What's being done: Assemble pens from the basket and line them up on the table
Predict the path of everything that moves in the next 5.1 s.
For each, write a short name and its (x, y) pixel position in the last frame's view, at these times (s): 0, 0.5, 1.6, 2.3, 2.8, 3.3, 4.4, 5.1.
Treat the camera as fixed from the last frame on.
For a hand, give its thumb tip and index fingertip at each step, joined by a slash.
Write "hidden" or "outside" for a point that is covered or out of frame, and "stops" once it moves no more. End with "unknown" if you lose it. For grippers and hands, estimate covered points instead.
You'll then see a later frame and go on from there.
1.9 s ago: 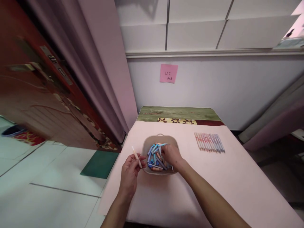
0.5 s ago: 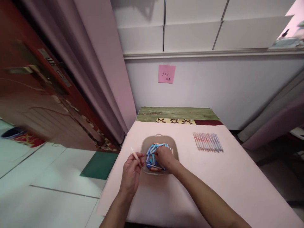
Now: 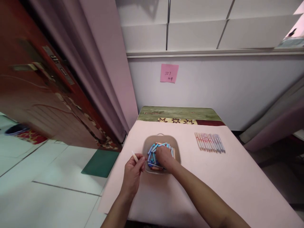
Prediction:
peach pen barrel with refill: (135, 158) (140, 158) (136, 171) (138, 168) (138, 171) (136, 176) stops
beige plastic basket: (161, 155) (161, 155) (167, 169) (165, 167) (167, 167) stops
left hand: (145, 157)/(144, 158) (152, 157)/(149, 154) (147, 167)/(145, 167) (147, 166)/(146, 166) (147, 167)/(146, 167) (148, 175)/(144, 171) (149, 174)/(148, 170) (149, 174)/(148, 171)
right hand: (158, 152)/(158, 154) (161, 151)/(162, 156) (172, 181)/(171, 176) (180, 178)/(174, 177) (159, 160)/(159, 160) (158, 164)/(159, 163) (172, 158)/(168, 158) (170, 155)/(171, 159)

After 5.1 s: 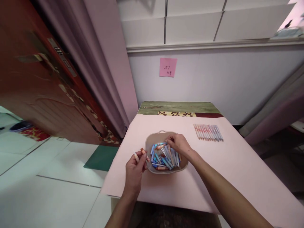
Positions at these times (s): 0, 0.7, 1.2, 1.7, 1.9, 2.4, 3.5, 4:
peach pen barrel with refill: (136, 157) (139, 157) (139, 157) (139, 158) (139, 159) (139, 159) (140, 145) (143, 139)
orange pen grip section: (145, 154) (147, 155) (147, 154) (147, 154) (147, 155) (147, 155) (146, 143) (149, 136)
left hand: (147, 154)/(147, 152) (149, 154)/(149, 154) (150, 154)/(149, 154) (150, 155)/(149, 154) (149, 155)/(149, 155) (149, 156)/(149, 155) (149, 142)/(148, 142) (152, 137)/(151, 137)

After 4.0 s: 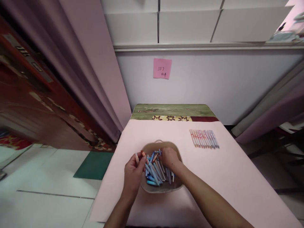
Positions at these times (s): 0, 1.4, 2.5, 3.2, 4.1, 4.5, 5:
peach pen barrel with refill: (137, 159) (134, 161) (135, 162) (135, 163) stops
orange pen grip section: (144, 155) (140, 159) (141, 159) (141, 160) (139, 160) stops
beige plastic basket: (161, 167) (157, 158) stops
left hand: (147, 157)/(146, 154) (142, 160)/(141, 157) (144, 162)/(143, 158) (143, 161)/(142, 158) (142, 162)/(142, 159) stops
right hand: (162, 155)/(163, 155) (168, 145)/(167, 146) (160, 164)/(158, 157) (173, 152)/(170, 153) (156, 157)/(156, 154) (162, 152)/(160, 151) (167, 152)/(165, 151)

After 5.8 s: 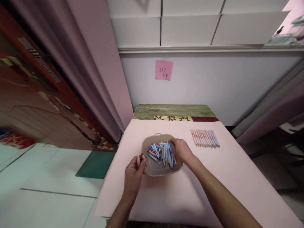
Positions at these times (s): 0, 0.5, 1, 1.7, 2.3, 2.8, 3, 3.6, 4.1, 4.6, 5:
peach pen barrel with refill: (139, 161) (139, 161) (140, 161) (147, 158) (144, 154) (145, 156) (145, 156) (151, 168) (143, 164) (135, 160) (140, 162)
orange pen grip section: (144, 158) (144, 158) (147, 158) (156, 158) (154, 156) (154, 155) (155, 156) (162, 165) (154, 161) (145, 156) (150, 158)
left hand: (146, 160)/(145, 158) (147, 160)/(146, 158) (150, 159)/(149, 155) (157, 157)/(157, 157) (155, 154)/(155, 155) (154, 153)/(154, 155) (156, 154)/(156, 155) (163, 169)/(163, 166) (156, 164)/(155, 160) (148, 158)/(147, 154) (154, 160)/(152, 156)
right hand: (172, 144)/(170, 145) (161, 160)/(156, 159) (155, 155)/(155, 154) (166, 144)/(167, 144) (169, 155)/(169, 158) (167, 157)/(167, 158) (165, 158)/(166, 160) (166, 161)/(164, 160) (175, 151)/(171, 146) (169, 153)/(168, 156) (153, 163)/(157, 161)

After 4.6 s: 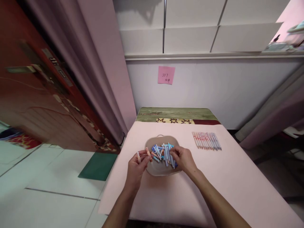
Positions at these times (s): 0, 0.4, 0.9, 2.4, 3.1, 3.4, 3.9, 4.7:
peach pen barrel with refill: (139, 158) (144, 159) (136, 162) (138, 161) (150, 160) (150, 161) (151, 161) (170, 144)
orange pen grip section: (148, 154) (154, 156) (145, 158) (148, 156) (160, 158) (161, 158) (159, 158) (157, 158)
left hand: (152, 156)/(150, 153) (157, 158)/(155, 154) (148, 159)/(145, 156) (151, 160)/(148, 157) (163, 161)/(161, 158) (164, 162)/(161, 158) (163, 160)/(162, 158) (160, 160)/(159, 158)
right hand: (171, 153)/(170, 155) (156, 161)/(160, 159) (176, 148)/(174, 149) (151, 159)/(152, 159) (163, 149)/(162, 148) (164, 152)/(160, 153) (162, 155)/(160, 151) (169, 143)/(168, 144)

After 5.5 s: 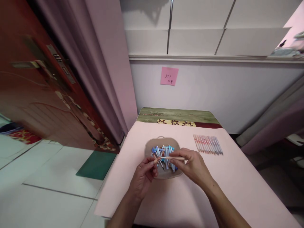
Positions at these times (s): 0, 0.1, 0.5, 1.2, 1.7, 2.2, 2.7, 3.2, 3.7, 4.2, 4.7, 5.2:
peach pen barrel with refill: (175, 158) (175, 159) (172, 162) (177, 161) (168, 163) (169, 165) (169, 173) (173, 186) (177, 191) (176, 191) (174, 192) (181, 188)
orange pen grip section: (155, 161) (155, 161) (155, 162) (153, 162) (152, 160) (152, 159) (156, 166) (159, 176) (160, 178) (160, 178) (164, 178) (176, 171)
left hand: (156, 163)/(155, 160) (156, 163)/(154, 161) (155, 162)/(154, 162) (153, 161)/(152, 160) (157, 160)/(154, 158) (158, 160)/(157, 159) (164, 168)/(161, 165) (167, 179)/(164, 175) (168, 181)/(164, 175) (168, 182)/(165, 176) (171, 183)/(168, 179) (167, 167)/(165, 162)
right hand: (172, 160)/(169, 157) (172, 160)/(168, 157) (170, 164)/(167, 160) (174, 162)/(171, 159) (167, 165)/(168, 160) (166, 165)/(169, 166) (171, 175)/(171, 170) (179, 191)/(178, 187) (179, 195)/(180, 189) (177, 196)/(178, 192) (178, 195)/(174, 201) (181, 190)/(178, 191)

